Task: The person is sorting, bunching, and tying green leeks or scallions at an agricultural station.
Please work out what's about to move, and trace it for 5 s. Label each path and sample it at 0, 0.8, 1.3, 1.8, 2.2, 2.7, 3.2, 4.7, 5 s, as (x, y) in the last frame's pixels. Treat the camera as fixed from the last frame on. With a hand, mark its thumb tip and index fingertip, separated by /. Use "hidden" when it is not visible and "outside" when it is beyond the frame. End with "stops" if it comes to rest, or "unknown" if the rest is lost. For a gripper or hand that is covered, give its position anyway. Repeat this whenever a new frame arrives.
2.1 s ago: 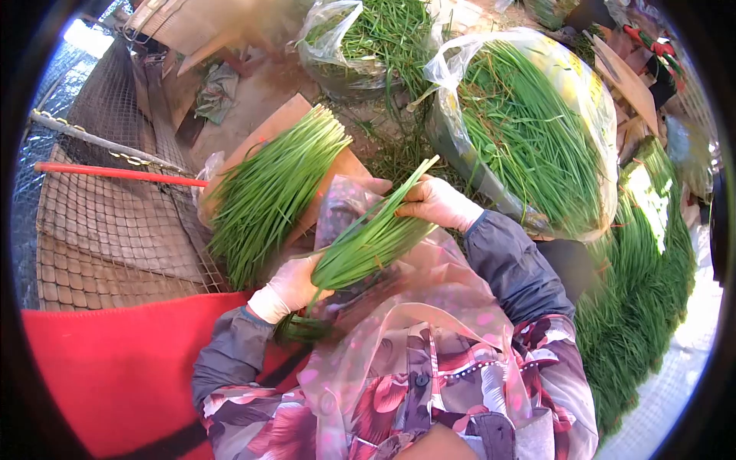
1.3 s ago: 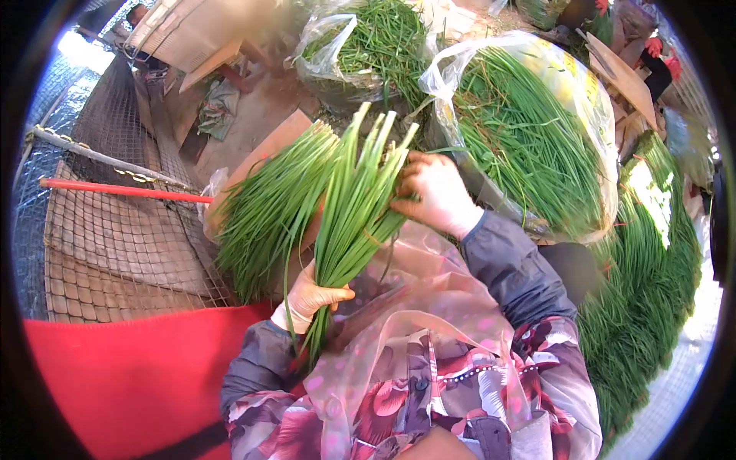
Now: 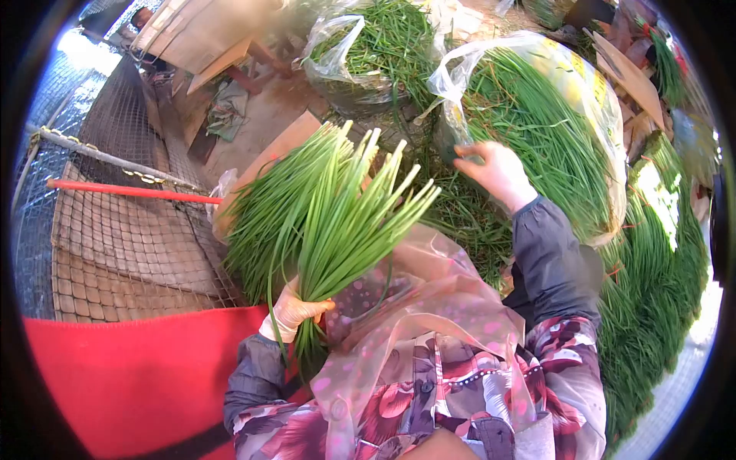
handful of green scallions: (345, 230) (393, 244) (403, 229) (412, 214) (414, 230) (393, 216) (367, 214) (383, 237) (417, 215)
left hand: (333, 306)/(329, 278) (353, 313)/(364, 284) unknown
right hand: (458, 173)/(462, 150) (420, 192)/(406, 190) unknown

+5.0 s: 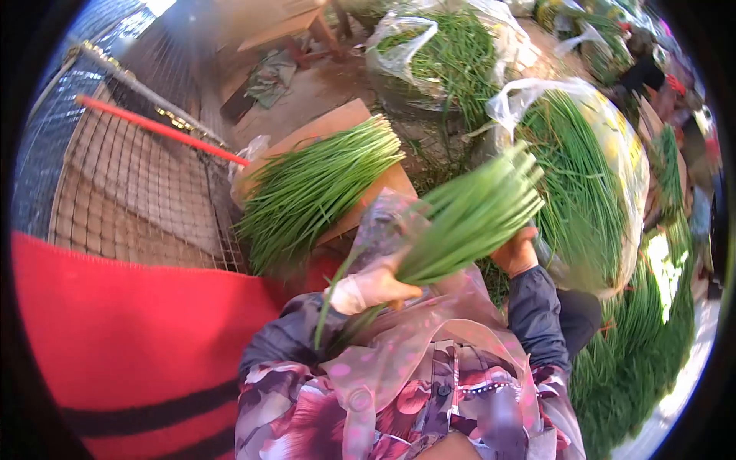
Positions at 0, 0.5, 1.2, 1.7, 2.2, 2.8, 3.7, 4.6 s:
handful of green scallions: (460, 228) (478, 240) (600, 161) (604, 171) (606, 199) (589, 204) (301, 158) hidden
left hand: (422, 293)/(427, 257) (445, 305)/(459, 280) (348, 126)/(352, 88) (421, 116)/(428, 98) (528, 186)/(531, 171) (448, 167)/(438, 163) (321, 163)/(322, 117) (350, 197)/(333, 142)
right hand: (542, 228)/(491, 196) (555, 180)/(533, 152) (668, 90)/(662, 73) unknown

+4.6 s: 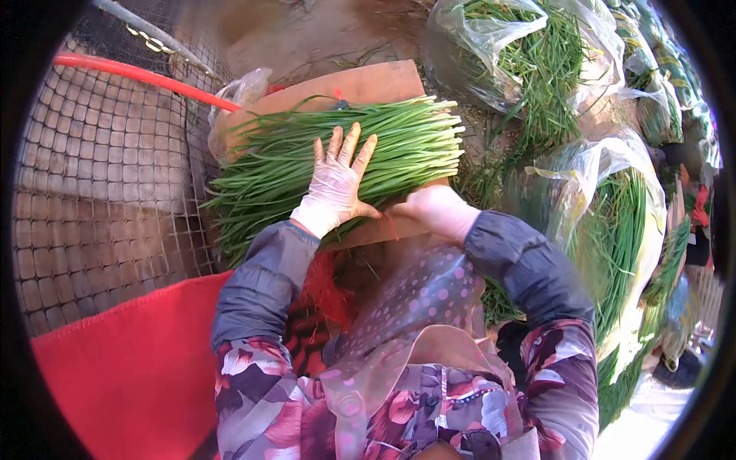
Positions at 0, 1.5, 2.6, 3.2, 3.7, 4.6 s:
large bundle of green scallions: (336, 161) (336, 161) (336, 161) (327, 166) (320, 195) (328, 201)
red tying string: (392, 225) (395, 214) (418, 184) (401, 162) hidden hidden
left hand: (375, 213)/(373, 131) (392, 267)/(389, 247) (414, 144)/(414, 111) (378, 123)/(375, 103) (396, 157)/(391, 154) (360, 152)/(350, 155)
right hand: (412, 218)/(401, 211) (402, 213)/(408, 206) (416, 189)/(414, 184) (397, 168)/(400, 161) (413, 202)/(415, 195) (409, 206)/(409, 198)

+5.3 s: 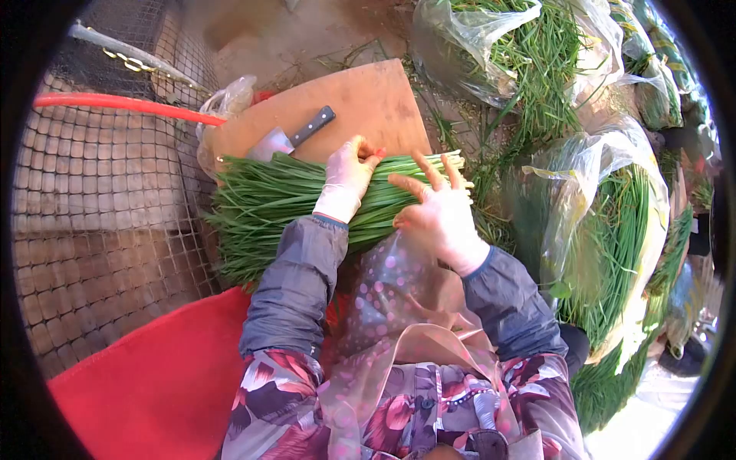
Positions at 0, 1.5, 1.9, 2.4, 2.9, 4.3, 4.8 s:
red tying string: (381, 154) (389, 198) stops
left hand: (376, 153)/(370, 147) (381, 163)/(382, 158) (381, 169)/(384, 161) (376, 168)/(379, 161) stops
right hand: (405, 222)/(407, 216) (372, 179)/(377, 186) stops

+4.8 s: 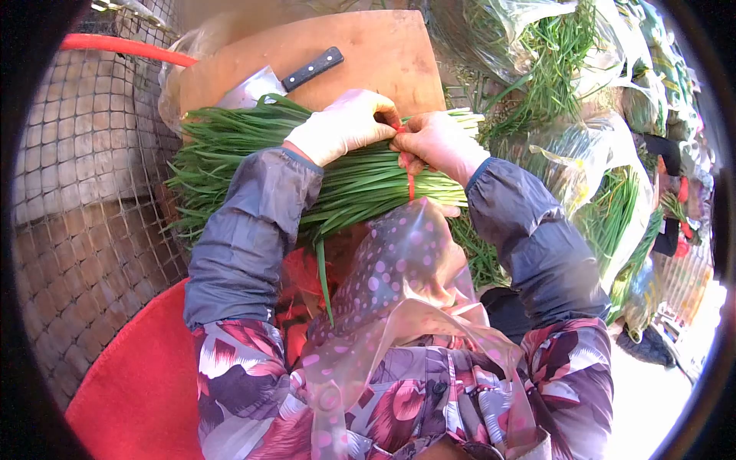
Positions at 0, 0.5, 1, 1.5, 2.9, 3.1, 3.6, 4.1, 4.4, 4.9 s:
large bundle of green scallions: (333, 170) (332, 163) (346, 161) (352, 156) (258, 152) outside outside (487, 140) (415, 177) (411, 162)
red tying string: (407, 161) (406, 173) (408, 182) (396, 172) (438, 222) (404, 191) (361, 154) (333, 185) (331, 193) (329, 185)
left hand: (390, 130)/(392, 123) (394, 128)/(391, 123) (396, 171)/(392, 170) (391, 192)/(391, 193) (380, 258)/(344, 172) (384, 189)/(371, 146) (314, 149)/(305, 139) (319, 132)/(300, 103) (218, 176)/(202, 148) (314, 194)/(309, 139)
right hand: (393, 139)/(396, 148) (409, 153)/(417, 126) (421, 184)/(410, 117) (411, 180)/(406, 119) (394, 267)/(453, 138) (379, 190)/(408, 88) (354, 180)/(385, 93) (315, 238)/(306, 226) (408, 240)/(386, 233) (350, 192)/(332, 211)

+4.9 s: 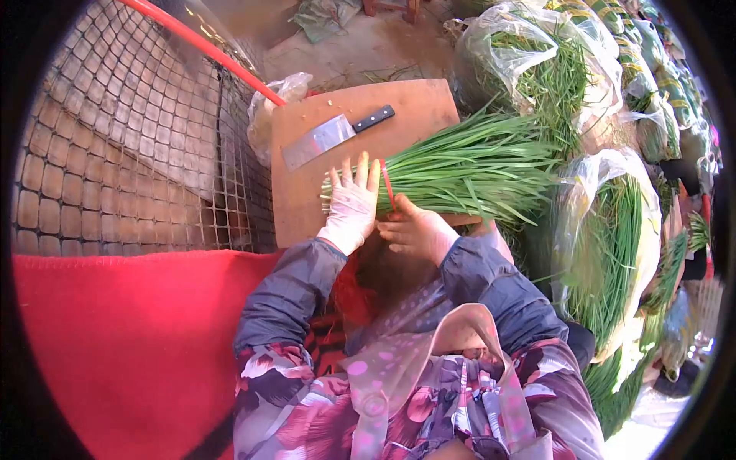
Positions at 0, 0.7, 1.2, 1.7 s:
large bundle of green scallions: (443, 175) (442, 166) (416, 167) (206, 201)
red tying string: (388, 187) (381, 184) (387, 178) (246, 236)
left hand: (375, 198)/(376, 156) (383, 181)/(379, 156) (341, 223)/(311, 198) (221, 218)/(208, 189)
right hand: (402, 193)/(386, 216) (384, 181)/(379, 189) (427, 181)/(413, 140) (357, 118)/(347, 103)

